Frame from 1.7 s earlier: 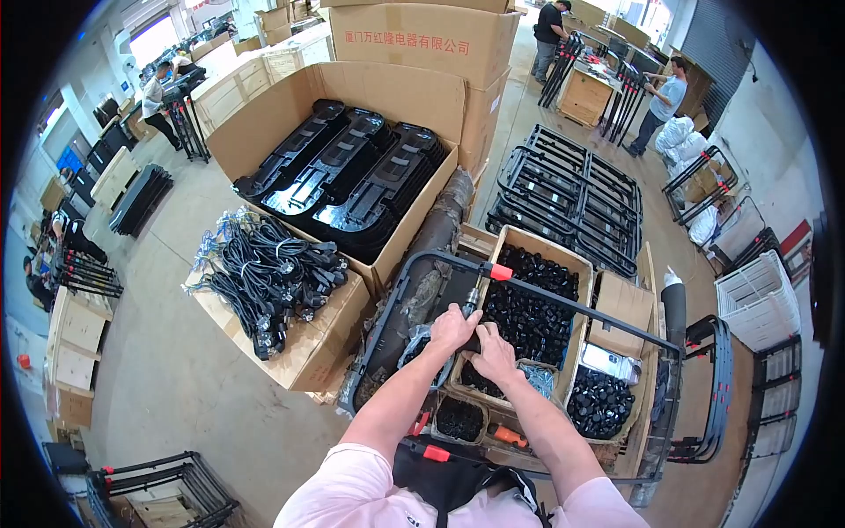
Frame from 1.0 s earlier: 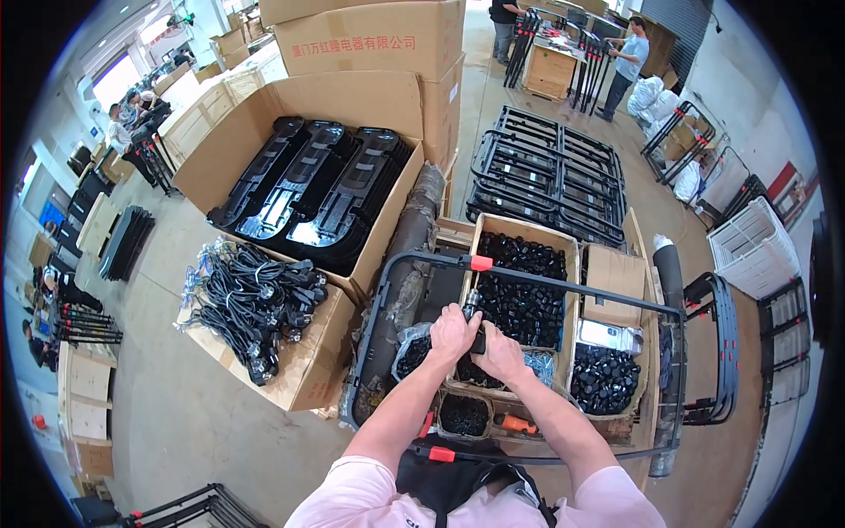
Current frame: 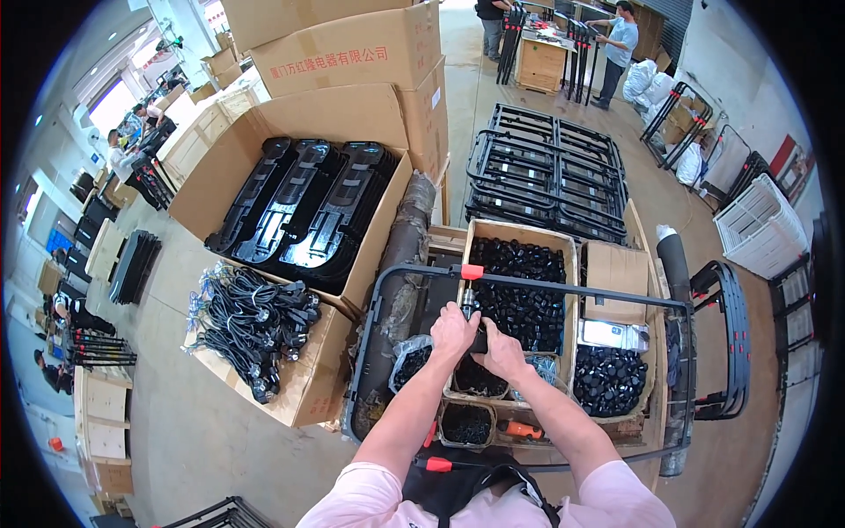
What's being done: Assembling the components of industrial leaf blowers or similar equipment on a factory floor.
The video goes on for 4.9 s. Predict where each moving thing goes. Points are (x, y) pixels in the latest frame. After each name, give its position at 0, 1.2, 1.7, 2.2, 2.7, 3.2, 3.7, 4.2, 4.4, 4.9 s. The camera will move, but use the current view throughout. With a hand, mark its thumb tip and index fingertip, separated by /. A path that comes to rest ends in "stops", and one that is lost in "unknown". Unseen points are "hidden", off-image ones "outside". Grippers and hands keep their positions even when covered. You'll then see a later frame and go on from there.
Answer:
black pneumatic drill: (470, 313) (472, 316) (470, 344) (446, 480) (425, 484) (423, 482) (420, 476) (421, 476) (420, 478) (417, 486)
left hand: (479, 314)/(456, 314) (482, 319)/(458, 317) (478, 349)/(455, 351) (460, 485)/(449, 483) (433, 485)/(431, 488) (431, 486)/(425, 488) (431, 478)/(423, 479) (432, 477)/(423, 476) (430, 480)/(423, 479) (428, 487)/(424, 489)
right hand: (476, 357)/(488, 318) (476, 360)/(480, 335) (475, 395)/(482, 364) (465, 514)/(464, 490) (438, 521)/(440, 496) (430, 520)/(439, 492) (428, 516)/(438, 486) (427, 515)/(433, 502) (426, 517)/(432, 503) (428, 525)/(432, 507)

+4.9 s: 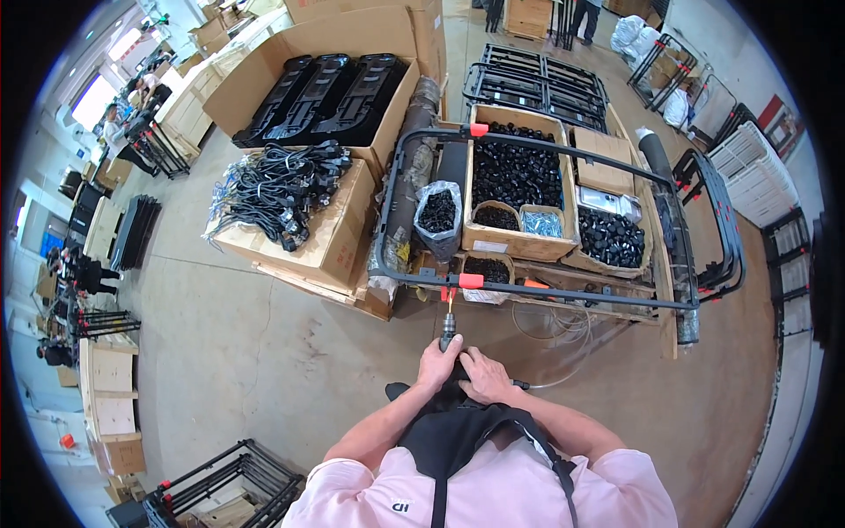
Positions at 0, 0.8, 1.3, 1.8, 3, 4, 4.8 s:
black pneumatic drill: (448, 338) (467, 331) (467, 325) (467, 329) (614, 326) (627, 315) (627, 315)
black metal frame with red clips: (533, 219) (533, 219) (533, 219) (533, 219) (557, 234) (553, 254) (553, 254)
round black screw-in foot: hidden hidden hidden hidden hidden (616, 206) (658, 177)
left hand: (459, 337)/(453, 347) (477, 331)/(469, 343) (478, 326)/(470, 334) (479, 329)/(470, 336) (583, 298)/(583, 296) (621, 210)/(614, 203) (660, 179)/(659, 175)
right hand: (462, 384)/(465, 359) (476, 379)/(486, 341) (477, 372)/(489, 332) (477, 376)/(482, 350) (601, 346)/(614, 337) (636, 282)/(636, 282) (659, 286)/(656, 281)

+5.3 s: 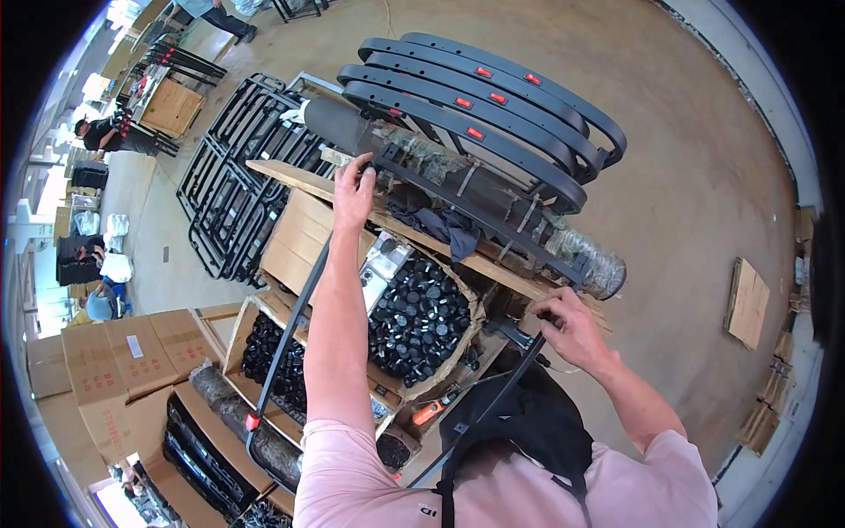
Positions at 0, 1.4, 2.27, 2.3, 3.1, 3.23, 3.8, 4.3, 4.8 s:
black metal frame with red clips: (403, 330) (426, 328) (418, 328) stops
round black screw-in foot: (547, 317) (572, 290) (572, 288) (572, 288) (573, 291) (573, 287) (568, 290) (565, 285) (580, 289)
right hand: (544, 325)/(536, 311) (578, 297)/(585, 281) (581, 299)/(597, 281) (582, 298)/(598, 280) (596, 305)/(605, 290) (601, 297)/(602, 285) (596, 295)/(597, 288) (575, 286)/(600, 281) (605, 305)/(610, 289)

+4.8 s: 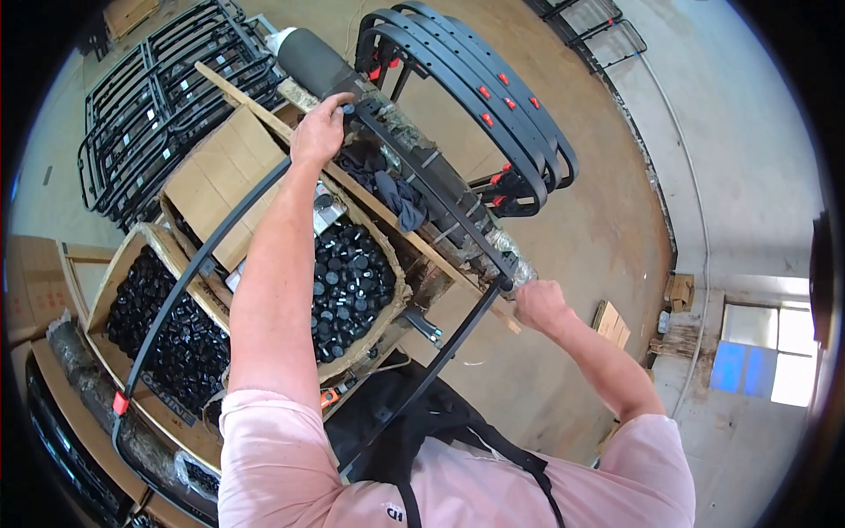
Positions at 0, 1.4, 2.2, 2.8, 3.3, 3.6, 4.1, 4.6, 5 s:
black metal frame with red clips: (323, 306) (300, 331) (291, 342) (284, 360) (270, 364) (272, 355) (273, 355) (277, 355) (254, 360)
left hand: (339, 112)/(343, 100) (360, 117)/(323, 96) (277, 156)/(257, 135) (342, 451)/(338, 449) (340, 446)/(341, 450) (336, 444)/(338, 449) (331, 440)/(333, 447) (330, 440)/(333, 449) (327, 432)/(328, 437)
right hand: (518, 305)/(524, 291) (497, 283)/(516, 290) (470, 225)/(478, 225) (357, 97)/(359, 96) (362, 98)/(362, 96) (365, 102)/(366, 97) (348, 123)/(356, 102) (337, 114)/(355, 109) (345, 103)/(351, 102)

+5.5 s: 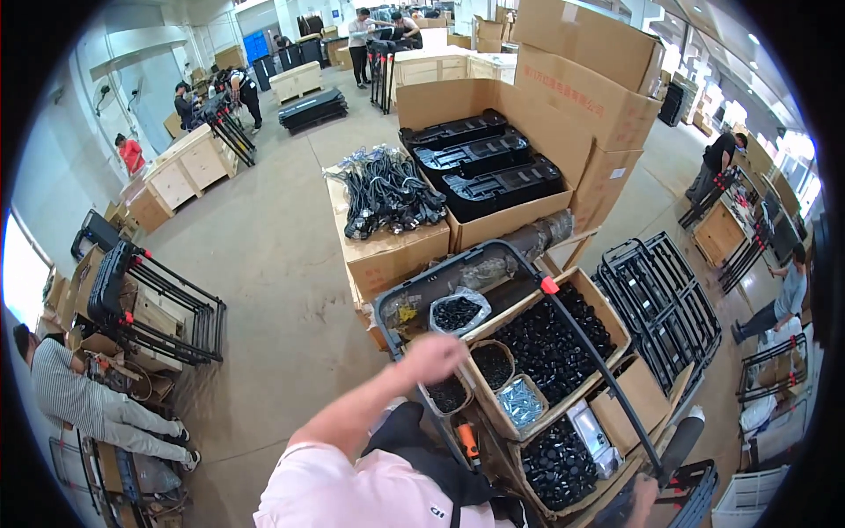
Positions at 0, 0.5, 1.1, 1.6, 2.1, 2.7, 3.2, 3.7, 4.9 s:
black metal frame with red clips: (522, 389) (533, 400) (534, 403) (531, 398) stops
black power cord with colored wire ends: hidden hidden (365, 191) (352, 180) (396, 190) (501, 313) (529, 346) (513, 398) (393, 484)
left hand: (470, 354)/(467, 353) (361, 197)/(357, 203) (374, 193)/(369, 200) (353, 168)/(356, 173) (406, 187)/(410, 197) (474, 316)/(467, 338) (485, 342)/(472, 359) (460, 381)/(449, 399) (402, 426)/(433, 433)
right hand: (643, 481)/(641, 491) (522, 509)/(533, 514) (501, 467)/(511, 475) (478, 468)/(491, 474) (500, 349)/(504, 352) (557, 285)/(540, 286) (609, 317)/(595, 316) (631, 382)/(627, 381) (386, 499)/(367, 483)

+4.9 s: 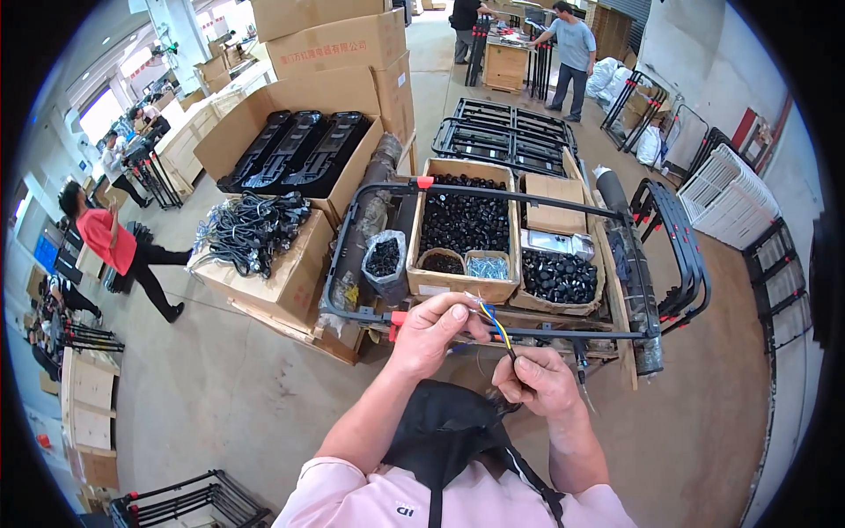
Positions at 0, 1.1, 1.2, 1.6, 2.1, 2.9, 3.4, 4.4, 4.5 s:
black power cord with colored wire ends: (510, 352) (431, 377) (418, 376) (377, 371) (366, 363) (367, 367) (366, 369) (370, 354) (371, 353)
left hand: (462, 312)/(481, 297) (410, 329)/(417, 325) (400, 328)/(406, 328) (378, 333)/(385, 341) (353, 333)/(362, 339) (353, 357)/(355, 341) (356, 346)/(367, 345) (368, 329)/(376, 336) (369, 328)/(378, 335)
right hand: (522, 361)/(495, 382) (434, 381)/(430, 401) (419, 378)/(417, 400) (373, 369)/(374, 390) (366, 359)/(375, 350) (372, 367)/(370, 366) (368, 364)/(364, 366) (372, 352)/(369, 354) (373, 350)/(371, 352)

